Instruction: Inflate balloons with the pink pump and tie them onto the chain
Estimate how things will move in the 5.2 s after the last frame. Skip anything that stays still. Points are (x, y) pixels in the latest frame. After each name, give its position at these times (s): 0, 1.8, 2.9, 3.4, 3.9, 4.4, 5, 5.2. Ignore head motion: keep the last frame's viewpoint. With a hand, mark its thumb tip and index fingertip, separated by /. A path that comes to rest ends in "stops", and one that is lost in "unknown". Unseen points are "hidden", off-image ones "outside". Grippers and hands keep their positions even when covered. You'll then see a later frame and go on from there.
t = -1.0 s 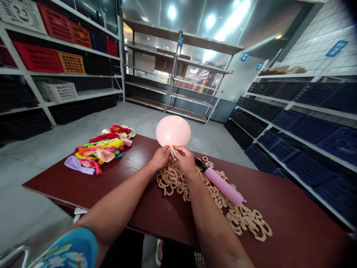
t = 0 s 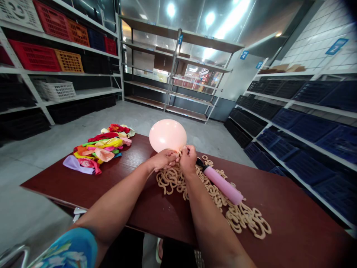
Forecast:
pale pink balloon: (168, 136) (175, 140) hidden hidden hidden hidden hidden hidden
red balloon with gold print: hidden hidden (163, 151) (167, 154) (167, 154) (157, 150) (148, 143) (146, 144)
pink hand pump: (219, 182) (219, 182) (219, 182) (219, 182) (219, 182) (219, 182) (214, 178) (214, 174)
left hand: (181, 155)/(177, 161) (162, 134)/(158, 132) (163, 134)/(165, 141) (164, 140)/(168, 144) (164, 139)/(168, 150) (164, 140)/(176, 147) (156, 139)/(157, 136) (154, 139)/(155, 136)

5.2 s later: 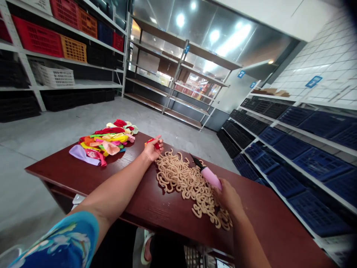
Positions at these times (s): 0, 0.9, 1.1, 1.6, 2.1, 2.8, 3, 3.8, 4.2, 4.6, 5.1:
red balloon with gold print: (152, 142) (139, 141) (140, 141) (142, 140) (147, 140) (147, 138) (144, 131) (148, 126) (130, 99) (144, 120) (130, 104)
pink hand pump: (210, 177) (180, 159) (180, 158) (180, 158) (176, 157) (178, 155) (181, 154) (182, 157) (184, 154) (181, 157) (185, 155)
left hand: (160, 139)/(161, 136) (150, 136)/(148, 133) (151, 137)/(149, 133) (155, 138)/(152, 134) (154, 136)/(155, 137) (155, 128)/(163, 134) (152, 121)/(159, 128) (165, 125)/(164, 137) (152, 103)/(151, 117) (164, 121)/(163, 134) (153, 108)/(153, 122)
right hand: (213, 185)/(215, 179) (186, 166)/(186, 157) (186, 166)/(186, 156) (184, 166)/(185, 157) (180, 166)/(182, 155) (181, 165)/(186, 156) (185, 165)/(188, 159) (181, 165)/(185, 160) (184, 164)/(188, 160) (179, 165)/(184, 158) (186, 164)/(189, 159)

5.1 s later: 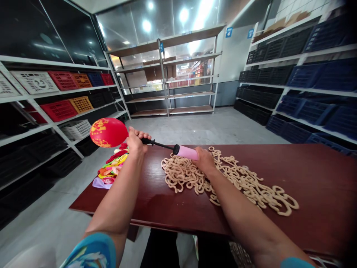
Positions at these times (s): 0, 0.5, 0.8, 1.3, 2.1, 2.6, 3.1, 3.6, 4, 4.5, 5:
red balloon with gold print: (109, 132) (130, 141) (113, 134) (126, 139) (122, 133) (101, 129) (125, 135) (103, 131) (125, 134) (107, 129) (112, 132)
left hand: (130, 125)/(137, 136) (150, 133)/(155, 144) (135, 127)/(141, 137) (147, 132)/(152, 143) (144, 129)/(150, 141) (130, 125)/(136, 136) (149, 131)/(154, 142) (132, 125)/(138, 136) (149, 130)/(154, 141) (134, 125)/(140, 136) (140, 129)/(146, 139)
right hand: (193, 158)/(194, 152) (186, 160)/(190, 153) (192, 159)/(193, 153) (187, 161)/(189, 156) (188, 161)/(189, 154) (193, 160)/(193, 153) (186, 161)/(188, 154) (191, 161)/(192, 154) (185, 162)/(188, 154) (191, 162)/(191, 156) (193, 161)/(193, 155)

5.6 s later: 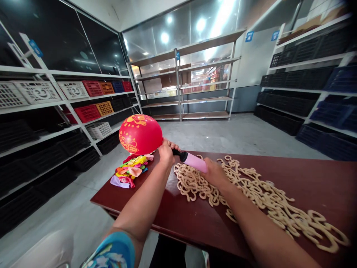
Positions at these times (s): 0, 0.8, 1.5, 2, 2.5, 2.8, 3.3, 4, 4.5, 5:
red balloon with gold print: (141, 135) (133, 135) (121, 128) (140, 136) (127, 137) (139, 139) (125, 135) (123, 134) (136, 140) (125, 133)
left hand: (165, 136)/(168, 145) (158, 134)/(162, 143) (149, 129)/(152, 138) (165, 137)/(169, 145) (153, 135)/(157, 143) (165, 140)/(168, 148) (152, 135)/(156, 143) (152, 133)/(155, 142) (161, 138)/(166, 147) (154, 133)/(158, 142)

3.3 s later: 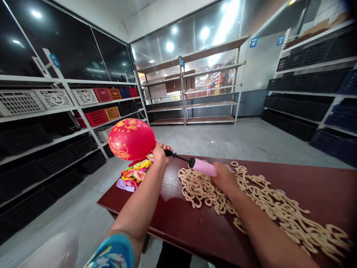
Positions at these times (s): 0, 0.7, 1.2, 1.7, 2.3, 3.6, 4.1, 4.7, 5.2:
red balloon with gold print: (132, 139) (130, 138) (142, 144) (131, 137) (144, 147) (160, 139) (187, 139) (240, 141) (240, 143)
pink hand pump: (199, 165) (200, 165) (198, 167) (200, 165) (199, 166) (252, 188) (241, 186) stops
left hand: (158, 139)/(161, 147) (157, 138)/(161, 146) (166, 143)/(170, 152) (159, 137)/(163, 146) (170, 146)/(173, 154) (180, 153)/(179, 162) unknown
right hand: (215, 174)/(213, 169) (214, 174)/(214, 168) (209, 175)/(209, 169) (215, 174)/(214, 169) (205, 174)/(209, 165) (223, 171)/(224, 163) unknown

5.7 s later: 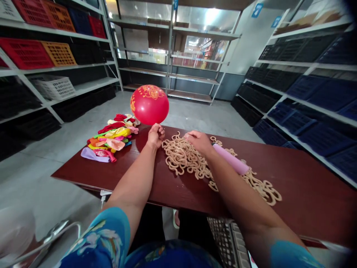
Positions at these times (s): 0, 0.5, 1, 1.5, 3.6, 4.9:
red balloon with gold print: (150, 105) (157, 105) (171, 103) (178, 109) (201, 109) (179, 114)
left hand: (160, 123)/(159, 128) (162, 124)/(162, 128) (169, 124)/(171, 128) (179, 129)/(181, 133) (178, 129)/(175, 133) (179, 131)/(179, 138)
right hand: (187, 135)/(185, 136) (180, 139)/(179, 141) (183, 129)/(182, 129) (183, 129)/(182, 129) unknown

